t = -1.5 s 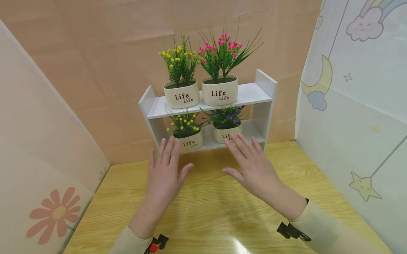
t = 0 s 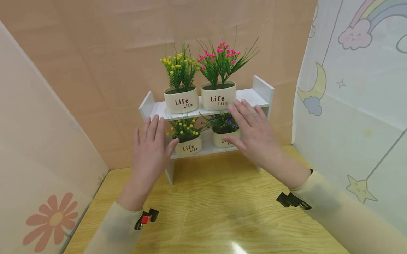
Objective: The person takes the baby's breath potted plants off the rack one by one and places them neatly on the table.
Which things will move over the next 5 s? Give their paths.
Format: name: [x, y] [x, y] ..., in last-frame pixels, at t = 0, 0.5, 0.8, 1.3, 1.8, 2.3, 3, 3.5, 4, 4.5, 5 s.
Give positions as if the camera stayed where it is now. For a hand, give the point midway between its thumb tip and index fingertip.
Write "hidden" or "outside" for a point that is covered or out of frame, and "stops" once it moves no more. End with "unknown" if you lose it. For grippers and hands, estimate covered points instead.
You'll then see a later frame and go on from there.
right hand: [231, 123] [231, 110] [232, 103] [233, 95] [234, 90] [234, 85] [231, 82] [226, 82] stops

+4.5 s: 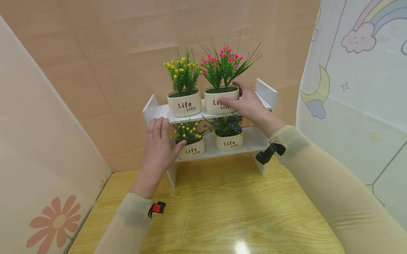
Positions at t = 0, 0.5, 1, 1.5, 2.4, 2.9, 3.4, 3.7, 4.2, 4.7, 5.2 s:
pink-flowered plant in cream pot: [222, 90] [222, 90] [224, 90] [226, 91] [230, 106] [234, 119] [238, 129] [241, 135] [246, 146] [249, 155] [250, 167]
right hand: [228, 88] [229, 88] [230, 88] [231, 91] [237, 107] [242, 122] [247, 133] [249, 138] [253, 150] [258, 160] [260, 170]

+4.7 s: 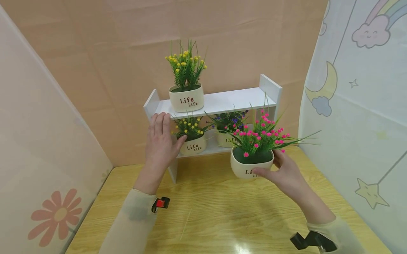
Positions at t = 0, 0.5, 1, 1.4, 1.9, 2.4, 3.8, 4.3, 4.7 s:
pink-flowered plant in cream pot: [252, 154] [254, 165] [255, 177] [256, 184] [257, 188] [258, 191] stops
right hand: [261, 158] [263, 168] [266, 179] [266, 187] [265, 190] [265, 194] [266, 196] [274, 184] [274, 177]

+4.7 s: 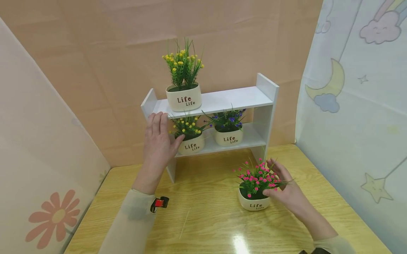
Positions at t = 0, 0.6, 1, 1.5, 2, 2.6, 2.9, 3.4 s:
right hand: [271, 176] [268, 163] [261, 149] [247, 128] [225, 104] [211, 88] [207, 85] [197, 85]

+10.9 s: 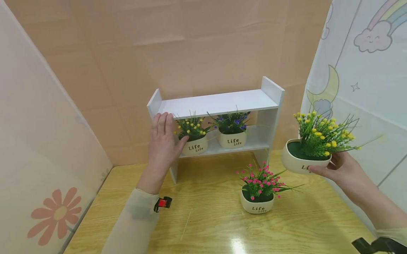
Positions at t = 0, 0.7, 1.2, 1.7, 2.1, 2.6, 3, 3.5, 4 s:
tall yellow-flowered plant in cream pot: [309, 150] [312, 164] [308, 177] [301, 185] [298, 188] [297, 190] stops
right hand: [320, 153] [323, 166] [318, 181] [312, 188] [309, 191] [310, 201] [311, 206] [312, 197] [322, 176]

